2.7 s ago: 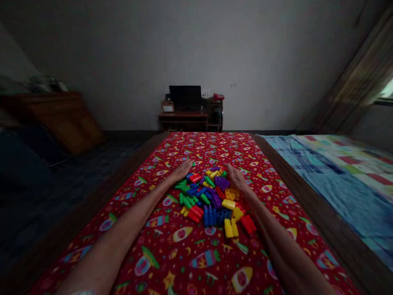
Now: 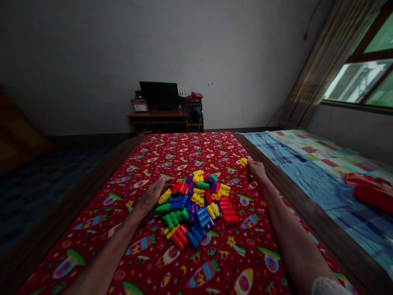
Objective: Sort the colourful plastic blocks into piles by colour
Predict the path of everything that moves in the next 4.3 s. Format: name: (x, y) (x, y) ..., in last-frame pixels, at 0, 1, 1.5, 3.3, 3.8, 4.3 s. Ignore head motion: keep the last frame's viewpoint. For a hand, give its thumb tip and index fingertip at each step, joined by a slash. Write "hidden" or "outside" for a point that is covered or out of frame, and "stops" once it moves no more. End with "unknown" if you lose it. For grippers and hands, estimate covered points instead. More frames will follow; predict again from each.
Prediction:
yellow plastic block: (224, 190) (245, 161) (244, 160) (244, 160) (244, 160) hidden
yellow plastic block: (198, 176) (198, 176) (198, 177) hidden (231, 161) hidden
yellow plastic block: (165, 197) (165, 197) (165, 197) (165, 197) (211, 170) (230, 159)
left hand: (168, 180)/(175, 184) (165, 182)/(170, 184) (165, 182)/(171, 184) (166, 183)/(171, 184) (159, 183)/(163, 175) (164, 184)/(169, 182)
right hand: (247, 160)/(247, 170) (246, 164)/(247, 169) (204, 177)/(193, 175) (221, 160)/(217, 155) (164, 196)/(158, 197) (232, 154)/(229, 153)

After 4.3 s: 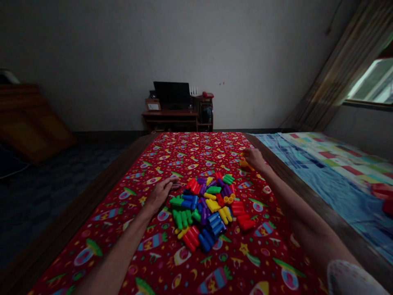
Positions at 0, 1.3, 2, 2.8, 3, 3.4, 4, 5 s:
yellow plastic block: (209, 180) (250, 155) hidden hidden hidden hidden hidden hidden
yellow plastic block: (210, 197) (210, 197) (210, 196) (251, 160) (252, 161) hidden hidden hidden
yellow plastic block: (229, 199) (229, 199) (229, 199) (229, 199) (229, 199) (232, 201) (244, 165) hidden
yellow plastic block: (212, 206) (212, 206) (212, 206) (212, 206) (212, 206) (212, 206) (212, 206) (240, 169)
right hand: (245, 156)/(241, 154) (251, 152)/(251, 157) (218, 188)/(216, 189) (253, 160)/(250, 163) (256, 161)/(253, 162) (231, 192)/(230, 193) (247, 163)/(245, 163) (214, 211)/(205, 209)

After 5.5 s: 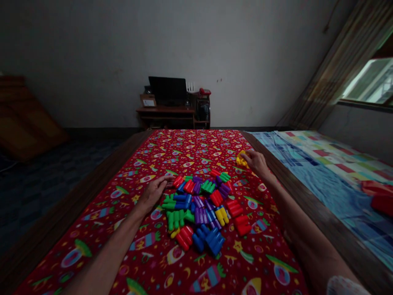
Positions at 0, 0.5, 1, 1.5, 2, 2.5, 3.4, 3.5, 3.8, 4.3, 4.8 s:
pile of mixed colour plastic blocks: (202, 211) (202, 211) (202, 211) (202, 211) (202, 211) (202, 211) (202, 211) (202, 211) (202, 211) (200, 212) (193, 217)
yellow plastic block: (222, 216) (222, 216) (221, 218) (241, 157) (238, 158) hidden hidden hidden hidden hidden hidden
narrow yellow plastic block: (175, 234) (175, 234) (175, 234) (175, 234) (175, 234) (211, 194) (246, 155) (247, 155) hidden hidden hidden
left hand: (171, 181)/(175, 180) (171, 181)/(176, 179) (170, 182)/(174, 180) (171, 181)/(175, 180) (170, 181)/(175, 179) (170, 182)/(175, 179) (171, 181)/(175, 180) (171, 182)/(176, 181) (171, 181)/(175, 180) (173, 181)/(180, 172) (176, 183)/(181, 177)
right hand: (242, 153)/(242, 155) (251, 157)/(243, 153) (220, 223)/(213, 218) (240, 162)/(235, 152) (239, 153)/(233, 152) (176, 244)/(168, 237) (248, 154)/(245, 154) (249, 155)/(246, 155) (247, 151)/(243, 151) (211, 173)/(205, 171) (202, 170)/(199, 164)

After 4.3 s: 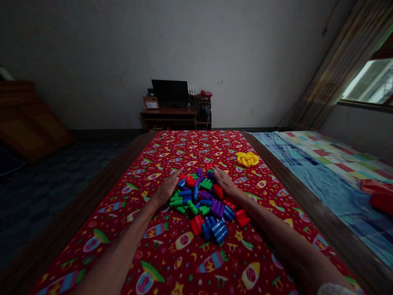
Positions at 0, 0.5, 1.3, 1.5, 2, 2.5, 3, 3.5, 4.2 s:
pile of mixed colour plastic blocks: (204, 203) (198, 209) stops
red plastic block: hidden (204, 184) (204, 184) (202, 183) (219, 160) stops
purple plastic block: hidden hidden hidden hidden (183, 186) (206, 167) (224, 153) (224, 155) hidden
left hand: (178, 178)/(184, 170) (181, 180)/(185, 175) (176, 178)/(181, 175) (176, 179)/(180, 176) (176, 178)/(180, 176) (175, 177)/(172, 166) (176, 177)/(177, 171) (175, 178)/(179, 175) (178, 180)/(180, 175)
right hand: (213, 171)/(207, 169) (204, 168)/(202, 163) (216, 164)/(214, 159) (199, 187)/(196, 186) (221, 159)/(220, 157) (180, 188)/(174, 191) (223, 150)/(220, 150) (226, 156)/(222, 155) (190, 180)/(187, 180)

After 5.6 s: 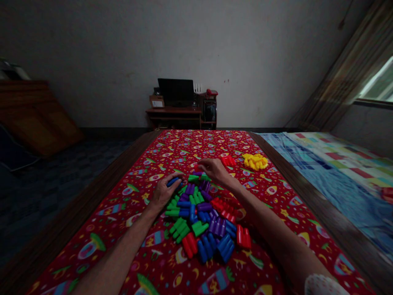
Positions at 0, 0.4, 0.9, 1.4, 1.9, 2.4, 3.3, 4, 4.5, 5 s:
red plastic block: (218, 205) (218, 205) (217, 202) (223, 162) (223, 159) hidden hidden hidden hidden hidden
red plastic block: (229, 213) (229, 213) (229, 213) (229, 213) (229, 213) (229, 211) (231, 159) hidden hidden hidden
red plastic block: (244, 237) (244, 237) (244, 237) (244, 237) (244, 237) (244, 237) (244, 237) (233, 183) (229, 161) hidden
red plastic block: (190, 245) (190, 245) (190, 245) (190, 245) (190, 245) (190, 245) (190, 245) (190, 245) (190, 245) (195, 222)
right hand: (200, 167)/(197, 167) (227, 159)/(223, 160) (219, 210)/(214, 203) (226, 160)/(223, 156) (223, 156)/(224, 153) (230, 220)/(221, 215) (234, 158)/(231, 156) (240, 197)/(233, 181) (231, 165)/(228, 157) (185, 254)/(183, 250)

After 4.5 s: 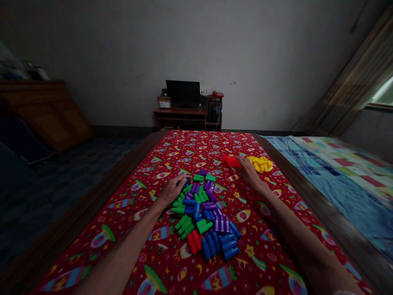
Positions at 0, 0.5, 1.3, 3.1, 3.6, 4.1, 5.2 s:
red plastic block: (194, 242) (200, 219) (209, 187) hidden hidden hidden hidden
right hand: (236, 167)/(233, 158) (189, 251)/(188, 246) (214, 179)/(203, 175) (219, 164)/(218, 164) (219, 164)/(218, 163) (226, 153)/(230, 158) (198, 215)/(200, 211)

